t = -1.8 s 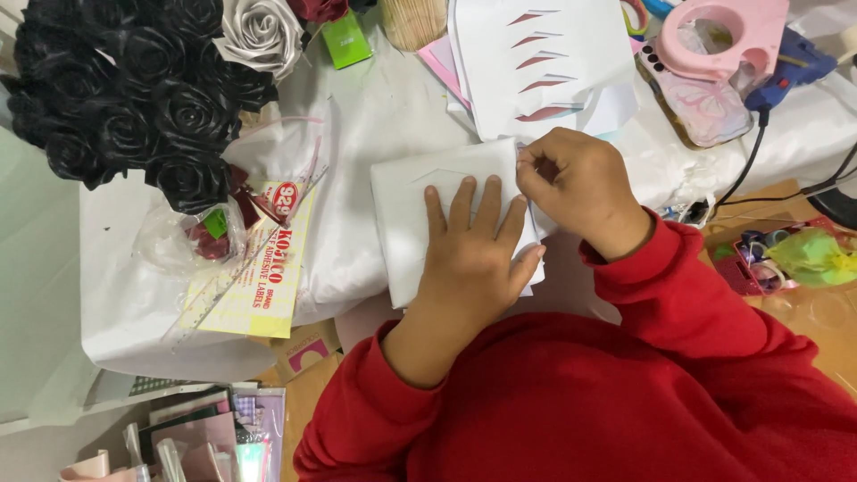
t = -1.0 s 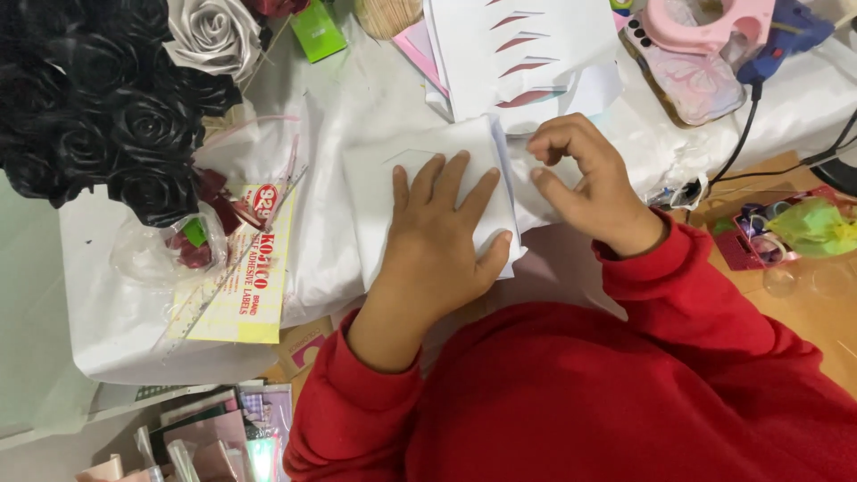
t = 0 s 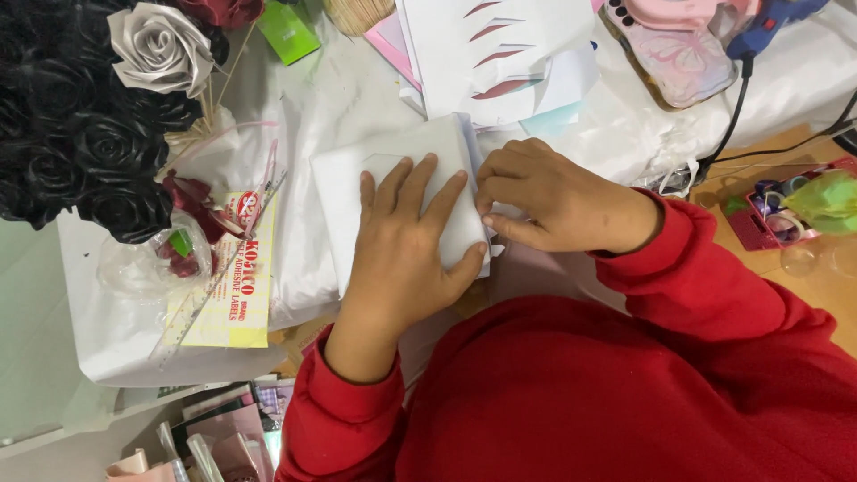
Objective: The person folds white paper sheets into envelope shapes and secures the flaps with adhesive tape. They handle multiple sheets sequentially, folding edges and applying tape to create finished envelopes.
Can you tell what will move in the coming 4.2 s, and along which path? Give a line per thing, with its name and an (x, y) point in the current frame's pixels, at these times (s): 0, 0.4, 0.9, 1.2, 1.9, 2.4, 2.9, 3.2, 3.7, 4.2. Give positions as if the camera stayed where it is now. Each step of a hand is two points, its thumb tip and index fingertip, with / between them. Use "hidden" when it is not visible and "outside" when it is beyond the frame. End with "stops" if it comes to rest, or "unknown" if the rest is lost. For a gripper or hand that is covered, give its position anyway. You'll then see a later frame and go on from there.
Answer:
white paper-wrapped box: (396, 204) (397, 203) (397, 202) (398, 202) (395, 198) (390, 198) (384, 194) stops
white paper sheet with slits: (486, 225) (488, 225) (488, 226) (488, 224) (485, 214) (483, 207) (491, 202) stops
left hand: (477, 247)/(459, 177) (477, 247)/(459, 177) (477, 245)/(460, 177) (475, 246)/(458, 178) (467, 241)/(452, 175) (504, 241)/(473, 243) (503, 232)/(509, 243) (507, 234)/(516, 242) (504, 237)/(514, 241) (498, 241)/(509, 243)
right hand: (478, 220)/(484, 215) (485, 217)/(491, 220) (481, 228)/(485, 212) (484, 223)/(486, 210) (502, 214)/(494, 213) (509, 217)/(501, 219) (524, 215)/(526, 190) (519, 226)/(527, 217) (524, 223)/(516, 217) (523, 220)/(518, 218)

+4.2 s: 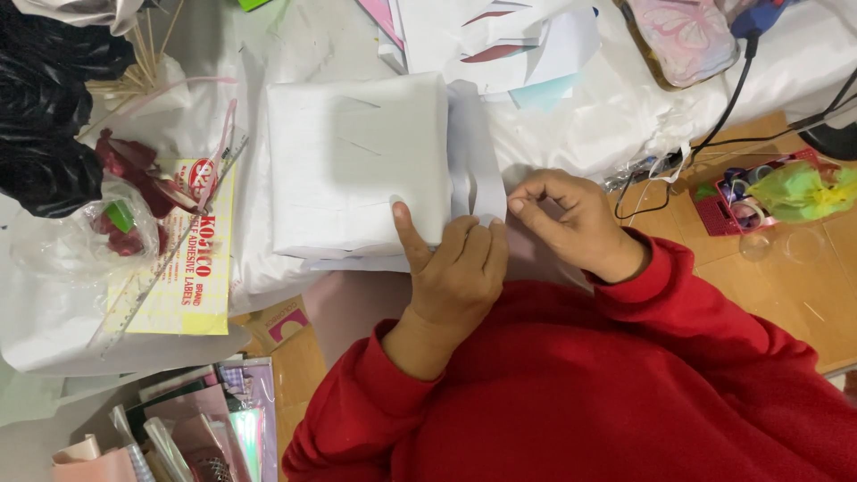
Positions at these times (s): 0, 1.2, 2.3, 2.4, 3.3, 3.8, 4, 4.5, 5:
white paper-wrapped box: (358, 166) (344, 160) (317, 156) (316, 156) (311, 158) stops
white paper sheet with slits: (478, 174) (462, 180) (436, 193) (436, 193) (428, 214) (401, 238) (391, 235) (387, 243) (386, 243)
left hand: (485, 223)/(497, 226) (450, 225)/(450, 269) (463, 207)/(466, 199) (466, 207)/(466, 200) (452, 240)/(449, 231) (469, 183)/(471, 145) (485, 182)/(484, 185) (457, 192)/(463, 192) (454, 188)/(459, 193)
right hand: (512, 201)/(507, 198) (665, 117)/(666, 121) (522, 194)/(523, 190) (500, 196)/(500, 187) (489, 205)/(487, 210) (486, 206)/(484, 209) (486, 205)/(488, 215) (489, 204)/(488, 214) (492, 212)/(489, 218)

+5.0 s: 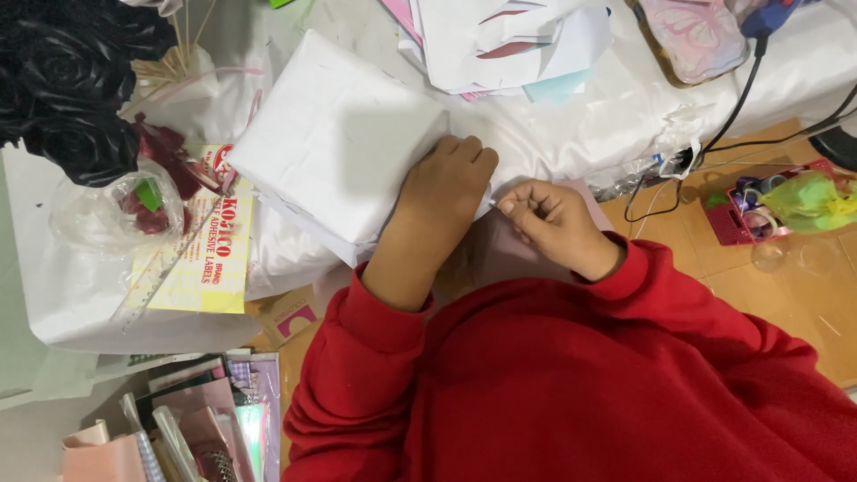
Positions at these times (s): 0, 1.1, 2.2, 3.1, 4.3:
white paper sheet with slits: (402, 230) (403, 215) (427, 205) (420, 215) (375, 234)
left hand: (468, 178)/(473, 182) (474, 203)/(489, 154) (531, 234)/(531, 222) (414, 270)/(432, 252) (357, 245)/(281, 217)
right hand: (505, 204)/(502, 209) (770, 106)/(772, 110) (717, 101)/(721, 110) (545, 174)/(561, 145) (383, 201)/(392, 97)

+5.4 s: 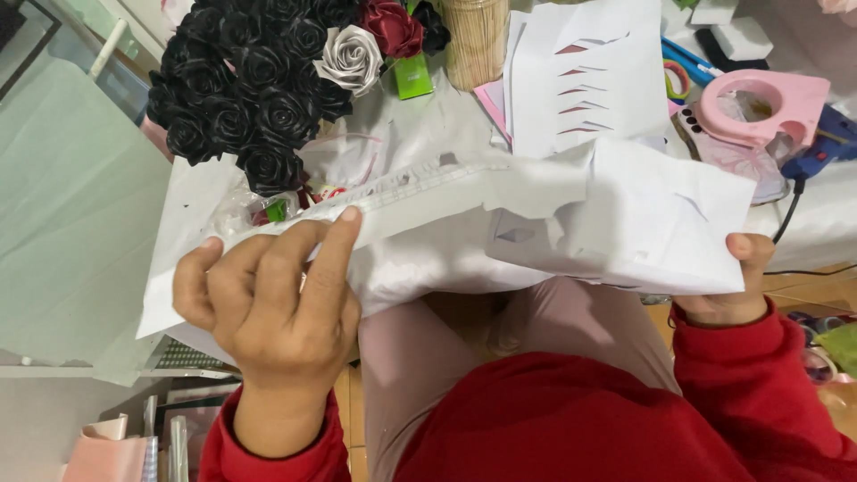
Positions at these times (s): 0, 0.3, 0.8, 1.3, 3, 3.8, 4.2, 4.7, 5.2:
white paper-wrapped box: (636, 217) (633, 287) (618, 299) (616, 297) (602, 214) (479, 174) stops
white paper sheet with slits: (388, 212) (349, 274) (332, 291) (333, 329) (232, 381) (422, 333) (483, 266) (501, 308) (541, 310)
left hand: (284, 267)/(352, 214) (234, 296)/(290, 238) (235, 291)/(263, 276) (244, 381)/(233, 376) (159, 469)/(119, 423) (282, 296)/(294, 268) (355, 283)/(363, 257) (430, 266)/(429, 250) (477, 266)/(482, 266)
right hand: (718, 247)/(658, 173) (724, 302)/(651, 219) (725, 324)/(656, 239) (715, 346)/(667, 255) (670, 289)/(679, 189) (511, 412)/(509, 297) (625, 209)/(617, 200) (614, 230)/(604, 226) (636, 259)/(627, 193)

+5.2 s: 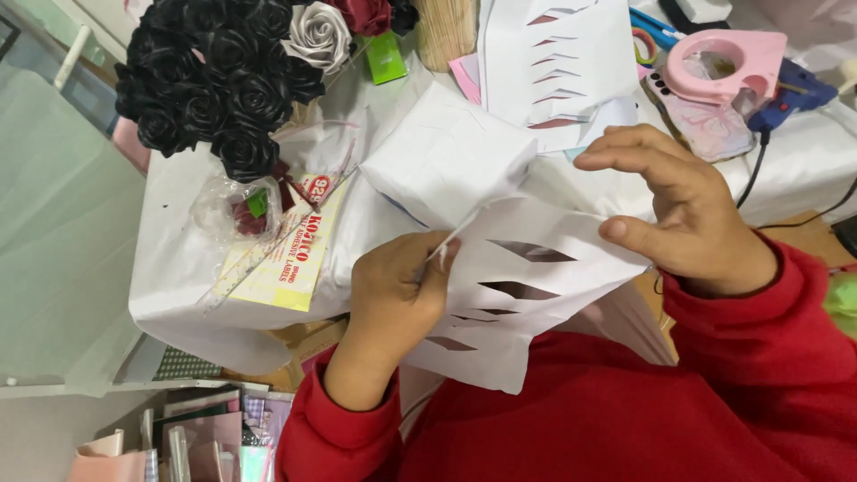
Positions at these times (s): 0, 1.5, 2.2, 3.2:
white paper sheet with slits: (516, 284) (628, 236) (616, 221) (579, 250)
left hand: (449, 245)/(456, 245) (586, 270)/(612, 263) (563, 224)/(568, 217) (577, 252)/(552, 264)
right hand: (601, 225)/(588, 161) (777, 141)/(763, 156) (713, 206)/(725, 195) (581, 227)/(587, 237)

